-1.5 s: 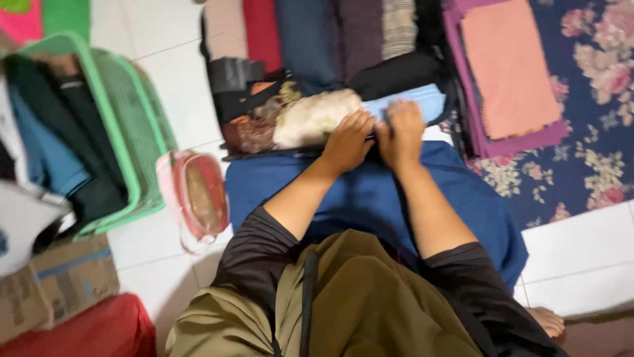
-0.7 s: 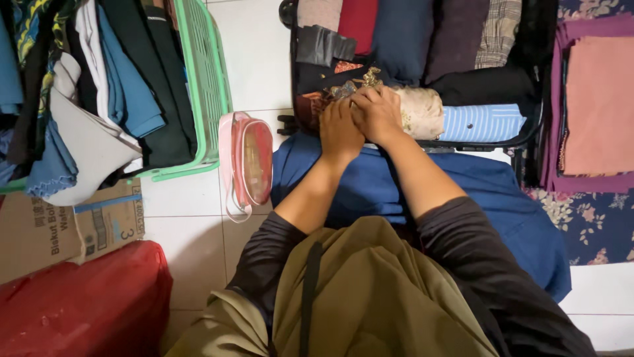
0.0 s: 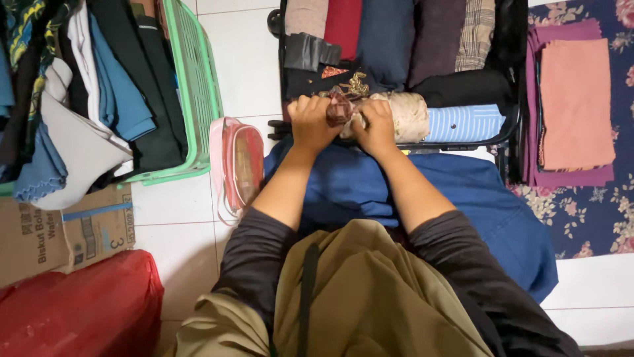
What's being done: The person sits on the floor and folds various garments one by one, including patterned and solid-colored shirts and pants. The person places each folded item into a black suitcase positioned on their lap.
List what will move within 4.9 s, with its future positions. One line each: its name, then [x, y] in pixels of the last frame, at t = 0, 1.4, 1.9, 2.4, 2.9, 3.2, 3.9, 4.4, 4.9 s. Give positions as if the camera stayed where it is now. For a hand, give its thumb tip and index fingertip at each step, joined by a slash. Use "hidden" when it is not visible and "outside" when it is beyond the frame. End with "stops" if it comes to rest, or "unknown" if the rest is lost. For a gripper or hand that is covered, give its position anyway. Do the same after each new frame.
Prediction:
brown patterned cloth: [335, 109] [382, 164] [394, 157] [391, 156] [400, 135] [390, 139] [429, 166] [531, 144] [559, 81]
left hand: [343, 119]/[332, 103] [374, 168]/[406, 169] [376, 182]/[407, 165] [366, 179]/[403, 158] [355, 158]/[407, 146] [374, 158]/[391, 139] [401, 168]/[429, 149] [526, 122]/[544, 118] [582, 82]/[554, 50]
right hand: [355, 123]/[357, 109] [396, 191]/[412, 156] [434, 173]/[450, 141] [437, 168]/[433, 152] [464, 180]/[464, 150] [441, 194]/[440, 166] [484, 233]/[515, 191] outside [619, 159]/[629, 154]

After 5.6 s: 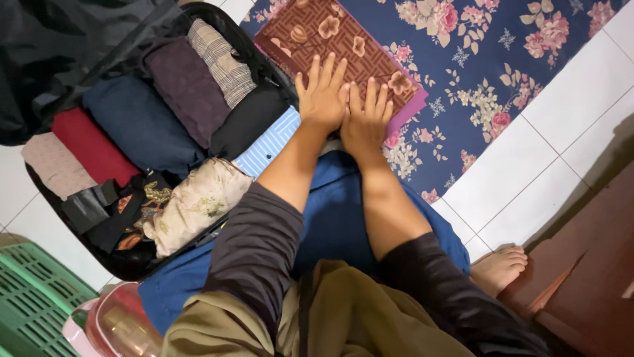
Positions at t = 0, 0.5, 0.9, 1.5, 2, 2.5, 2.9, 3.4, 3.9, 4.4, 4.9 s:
brown patterned cloth: [335, 52] [353, 56] stops
black floral batik cloth: [131, 213] [131, 213] [131, 213] [131, 213] [132, 208] [109, 213] [128, 201] [157, 218] [191, 253] [196, 256] [199, 263]
cream floral garment: [200, 204] [200, 204] [200, 204] [180, 210] [182, 203] [189, 201] [152, 227] [137, 223] stops
dark gray suitcase strap flap: [91, 206] [91, 206] [91, 206] [91, 206] [91, 206] [91, 206] [91, 206] [91, 206] [91, 206] [121, 209] [115, 211]
left hand: [347, 84]/[344, 54] [291, 155]/[277, 128] [214, 230]/[192, 201] [203, 228]/[168, 208] [206, 225]/[182, 207] [209, 221]/[180, 211] [209, 224]/[181, 210] [157, 237]/[175, 223] [172, 283]/[178, 257] [180, 281]/[190, 258] [193, 276]/[206, 252]
right hand: [346, 106]/[354, 81] [312, 121]/[317, 103] [223, 209]/[214, 195] [172, 202]/[168, 187] [151, 211]/[148, 184] [146, 211]/[132, 196] [166, 200]/[160, 169] [167, 247]/[157, 236] [141, 196]/[145, 193] [138, 213]/[145, 192] [138, 193]/[118, 190]

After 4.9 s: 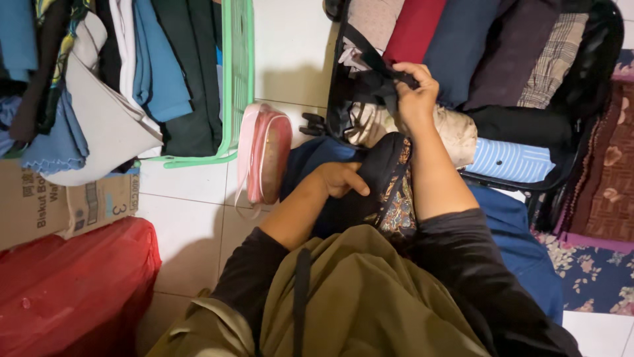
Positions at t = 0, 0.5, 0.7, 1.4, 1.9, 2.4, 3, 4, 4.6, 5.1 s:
black floral batik cloth: [376, 188] [378, 196] [380, 194] [377, 192] [375, 191] [402, 173] [470, 218] [479, 218] [459, 207] [590, 203]
dark gray suitcase strap flap: [381, 85] [381, 90] [382, 90] [430, 47] [347, 109] [348, 79] stops
left hand: [362, 191]/[382, 182] [365, 194]/[381, 189] [364, 193]/[379, 188] [360, 190]/[381, 183] [361, 188]/[378, 182] [366, 170]/[383, 160] [418, 206]/[428, 177] [437, 205]/[446, 179] [444, 224]/[445, 180] [542, 226]/[548, 199]
right hand: [398, 85]/[396, 67] [408, 79]/[404, 92] [397, 90]/[403, 86] [440, 62]/[449, 53] [349, 121]/[351, 105] [453, 119]/[447, 118] [529, 230]/[576, 208] [448, 287]/[447, 267] [491, 206]/[539, 196] [623, 286]/[625, 257]

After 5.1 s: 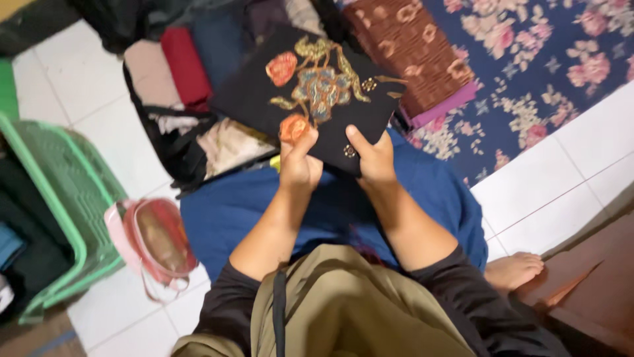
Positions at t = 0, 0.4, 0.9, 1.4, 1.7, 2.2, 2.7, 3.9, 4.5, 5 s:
black floral batik cloth: [315, 97] [390, 50] outside outside outside outside stops
cream floral garment: [236, 147] [236, 147] [236, 147] [236, 147] [236, 147] [236, 147] [236, 147] [264, 101] [275, 121] [276, 125]
left hand: [312, 133]/[298, 115] [335, 46]/[344, 23] outside outside [467, 16]/outside [427, 79]/[440, 48] [315, 105]/[308, 87] [283, 136]/[294, 132] [256, 143]/[276, 125] [256, 132]/[277, 118]
right hand: [347, 125]/[348, 109] [430, 91]/[441, 62] [499, 26]/[533, 0] [470, 45]/[488, 40] [476, 45]/[490, 41] [481, 15]/[488, 14] [376, 74]/[387, 63] [286, 104]/[286, 90] [302, 167]/[304, 148] [295, 182]/[297, 171]

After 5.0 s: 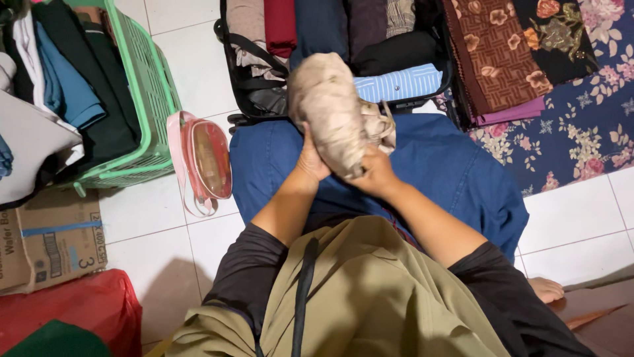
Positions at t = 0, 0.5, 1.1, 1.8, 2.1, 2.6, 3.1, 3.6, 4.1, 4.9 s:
cream floral garment: [335, 115] [338, 132] [370, 146] [370, 131] [370, 132] [370, 133] [374, 141] [385, 131] [421, 124] [408, 113]
left hand: [322, 117]/[343, 109] [327, 109]/[351, 98] [335, 128]/[355, 123] [334, 135]/[311, 121] [335, 139]/[308, 122] [326, 112]/[318, 99] [293, 174]/[278, 126] [309, 136]/[290, 101] [313, 128]/[292, 92] [315, 139]/[297, 95]
right hand: [343, 175]/[349, 166] [389, 136]/[400, 120] [389, 154]/[382, 136] [415, 132]/[444, 110] [340, 137]/[374, 106] [368, 141]/[376, 110] [449, 116]/[431, 86] [483, 106]/[460, 88] [529, 92]/[532, 53] [462, 95]/[499, 77]

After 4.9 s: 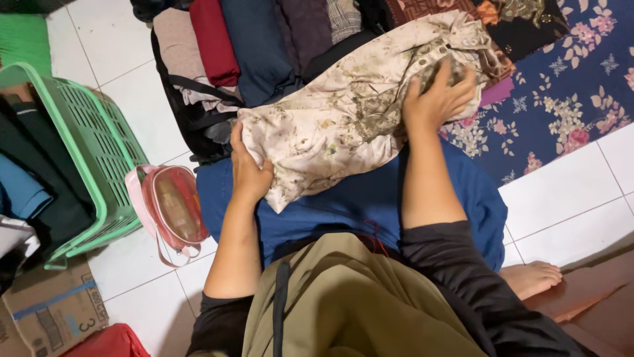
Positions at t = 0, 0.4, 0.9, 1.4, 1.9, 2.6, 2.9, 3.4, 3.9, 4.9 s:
cream floral garment: [362, 111] [364, 111] [362, 108] [363, 104] [354, 109] [407, 69] [411, 74] [406, 65] [413, 63] [355, 118]
left hand: [267, 160]/[235, 121] [264, 155]/[245, 129] [264, 154]/[244, 133] [258, 154]/[240, 139] [250, 157]/[231, 138] [449, 22]/outside [392, 65]/[394, 44] [361, 143]/[354, 120] [367, 103]/[385, 102] [292, 140]/[302, 115]
right hand: [414, 82]/[447, 58] [410, 94]/[427, 115] [424, 81]/[420, 75] [416, 74]/[418, 63] [378, 95]/[393, 77] [409, 93]/[388, 78] [424, 104]/[402, 81] [390, 110]/[386, 103] [413, 112]/[402, 99] [420, 102]/[394, 73]

